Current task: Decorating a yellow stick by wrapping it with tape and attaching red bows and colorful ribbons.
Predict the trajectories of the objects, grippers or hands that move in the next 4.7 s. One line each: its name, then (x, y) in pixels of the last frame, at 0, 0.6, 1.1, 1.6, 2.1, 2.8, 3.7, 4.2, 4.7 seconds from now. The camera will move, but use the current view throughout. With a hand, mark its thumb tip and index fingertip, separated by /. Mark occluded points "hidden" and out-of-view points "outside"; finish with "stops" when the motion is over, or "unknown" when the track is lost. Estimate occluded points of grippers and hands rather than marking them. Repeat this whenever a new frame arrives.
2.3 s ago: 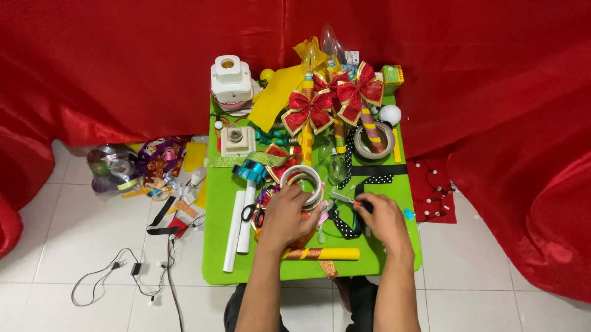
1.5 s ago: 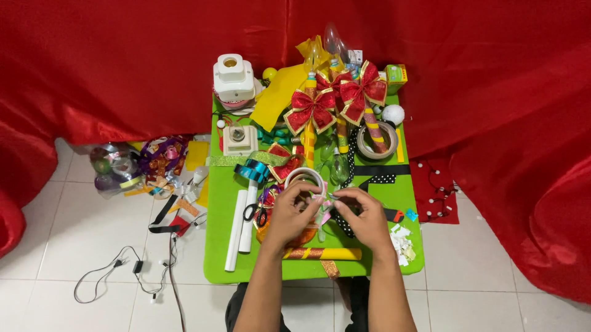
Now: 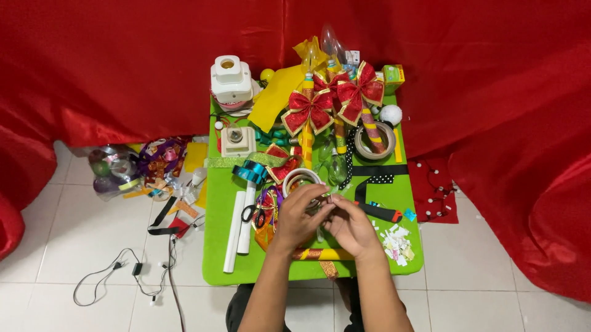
black and red utility knife: (375, 211) (375, 211) (375, 211) (375, 211) (375, 211) (362, 207) (344, 197) stops
small piece of white double-sided tape: (330, 196) (331, 198) (333, 200) (333, 200) (333, 198) (314, 191) (302, 182) (307, 184) (313, 185)
left hand: (333, 203)/(328, 188) (335, 204)/(332, 192) (334, 205)/(333, 195) (335, 206)/(331, 195) (331, 203)/(331, 196) (316, 193)/(316, 187) (306, 188)/(302, 179) (312, 189)/(306, 180) (317, 190)/(311, 183)
right hand: (336, 198)/(332, 199) (335, 201)/(332, 195) (338, 202)/(332, 192) (338, 201)/(332, 192) (340, 198)/(332, 191) (369, 217)/(370, 202) (353, 205)/(352, 194) stops

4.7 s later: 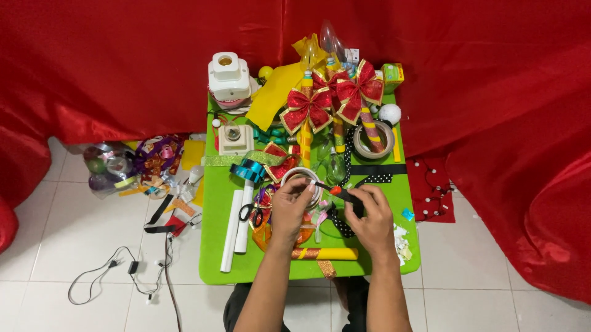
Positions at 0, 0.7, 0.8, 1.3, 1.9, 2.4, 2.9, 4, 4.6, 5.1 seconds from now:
black and red utility knife: (344, 195) (338, 193) (338, 193) (336, 191) (394, 188) (386, 196) (389, 202) stops
small piece of white double-sided tape: (312, 183) (313, 182) (311, 181) (314, 182) (300, 180) (332, 189) (341, 198) (297, 183) (298, 184) (326, 202)
left hand: (316, 188)/(310, 181) (315, 186)/(313, 184) (312, 186)/(310, 183) (317, 187)/(314, 182) (301, 185)/(303, 174) (305, 191)/(327, 185) (323, 199)/(339, 198) (299, 186)/(306, 178) (298, 187)/(306, 179) (325, 204)/(321, 185)
right hand: (349, 201)/(349, 193) (344, 200)/(342, 192) (344, 199)/(344, 191) (341, 199)/(343, 190) (395, 206)/(402, 194) (388, 210)/(394, 199) (346, 205)/(344, 198) (318, 205)/(319, 203) (317, 206)/(322, 201) (339, 199)/(337, 194)

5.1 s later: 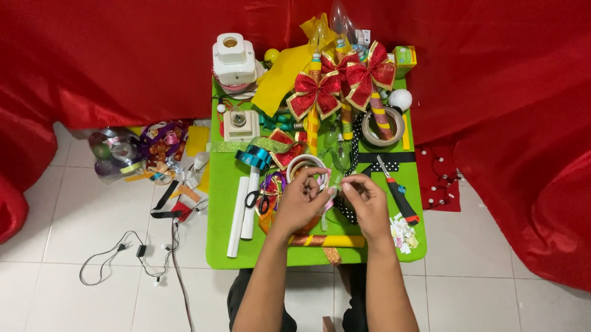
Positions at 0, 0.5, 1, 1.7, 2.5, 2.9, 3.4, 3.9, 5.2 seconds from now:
small piece of white double-sided tape: (331, 190) (334, 192) (344, 186) (339, 187) (344, 188) (340, 188) stops
left hand: (330, 192)/(326, 172) (333, 197)/(328, 175) (334, 197)/(331, 182) (337, 190)/(337, 188) (340, 193)/(338, 180) (338, 195)/(337, 181) (335, 191)/(331, 178) (334, 189)/(336, 189) (318, 196)/(319, 190)
right hand: (345, 187)/(342, 182) (339, 195)/(338, 192) (350, 188)/(347, 189) (342, 188)/(344, 180) (351, 186)/(343, 175) (348, 187)/(342, 175) (349, 189)/(343, 175) (343, 189)/(338, 185) (339, 198)/(338, 192)

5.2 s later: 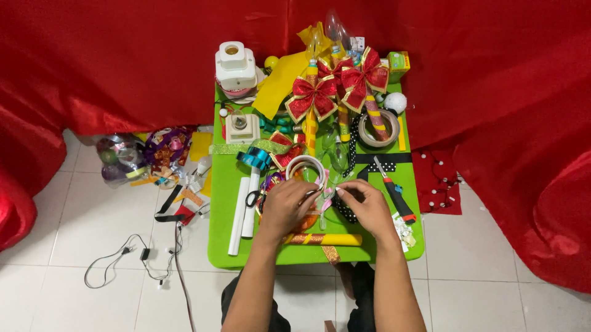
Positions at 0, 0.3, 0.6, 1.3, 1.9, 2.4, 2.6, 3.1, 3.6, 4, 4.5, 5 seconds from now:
small piece of white double-sided tape: (337, 188) (341, 206) (345, 247) (338, 248) (339, 246) (338, 246) (337, 246) (336, 249) (336, 249) (337, 249) (341, 248) (350, 243)
left hand: (318, 193)/(318, 187) (306, 206)/(310, 200) (317, 246)/(318, 236) (315, 237)/(318, 227) (321, 265)/(334, 248) (321, 264)/(334, 251) (323, 265)/(334, 250) (318, 265)/(333, 247) (318, 264)/(333, 249) (320, 264)/(332, 250) (327, 264)/(333, 255) (331, 256)/(335, 253)
right hand: (338, 196)/(338, 190) (344, 213)/(342, 205) (346, 252)/(346, 246) (343, 252)/(341, 247) (345, 249)/(341, 242) (346, 248)/(340, 243) (344, 248)/(339, 244) (348, 251)/(341, 249) (350, 248)/(340, 250) (346, 249)/(340, 247) (347, 249)/(343, 247) (354, 247)/(349, 242)

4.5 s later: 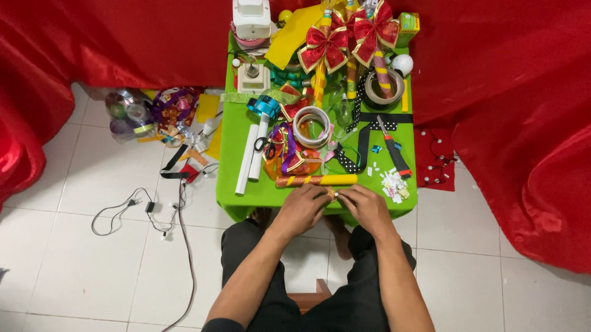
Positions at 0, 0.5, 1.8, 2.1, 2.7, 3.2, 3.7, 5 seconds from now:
left hand: (322, 207)/(329, 199) (327, 200)/(331, 198) (312, 203)/(327, 196) (313, 204)/(330, 196) (315, 203)/(330, 199) (319, 203)/(331, 200) (322, 203)/(331, 200) (331, 185)/(340, 176)
right hand: (342, 195)/(338, 193) (349, 193)/(345, 188) (338, 200)/(335, 196) (338, 199)/(335, 198) (338, 201)/(335, 199) (337, 200)/(335, 195) (347, 192)/(343, 186) (379, 181)/(382, 173)

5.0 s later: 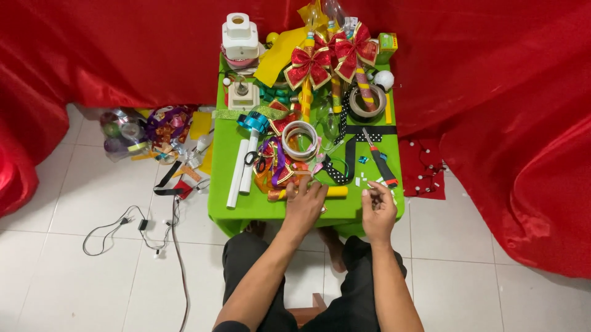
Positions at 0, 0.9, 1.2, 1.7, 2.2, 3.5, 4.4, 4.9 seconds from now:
yellow stick with copper glitter ribbon: (307, 193) (305, 131) (300, 141) (293, 149) (286, 149) stops
small piece of white double-sided tape: hidden (335, 125) (325, 131) (319, 126) (311, 131) hidden hidden (306, 138)
left hand: (319, 196)/(328, 187) (305, 120)/(301, 111) (298, 125)/(295, 119) (289, 134)/(291, 130) (299, 142)/(292, 134) (304, 149)/(298, 134) (303, 149)/(297, 138) (299, 150)/(292, 141)
right hand: (365, 192)/(368, 183) (336, 126)/(321, 115) (317, 146)/(323, 139) (314, 136)/(317, 138) (306, 142)/(306, 140) (317, 141)/(315, 145) (316, 142)/(314, 142) (314, 141)/(314, 137)

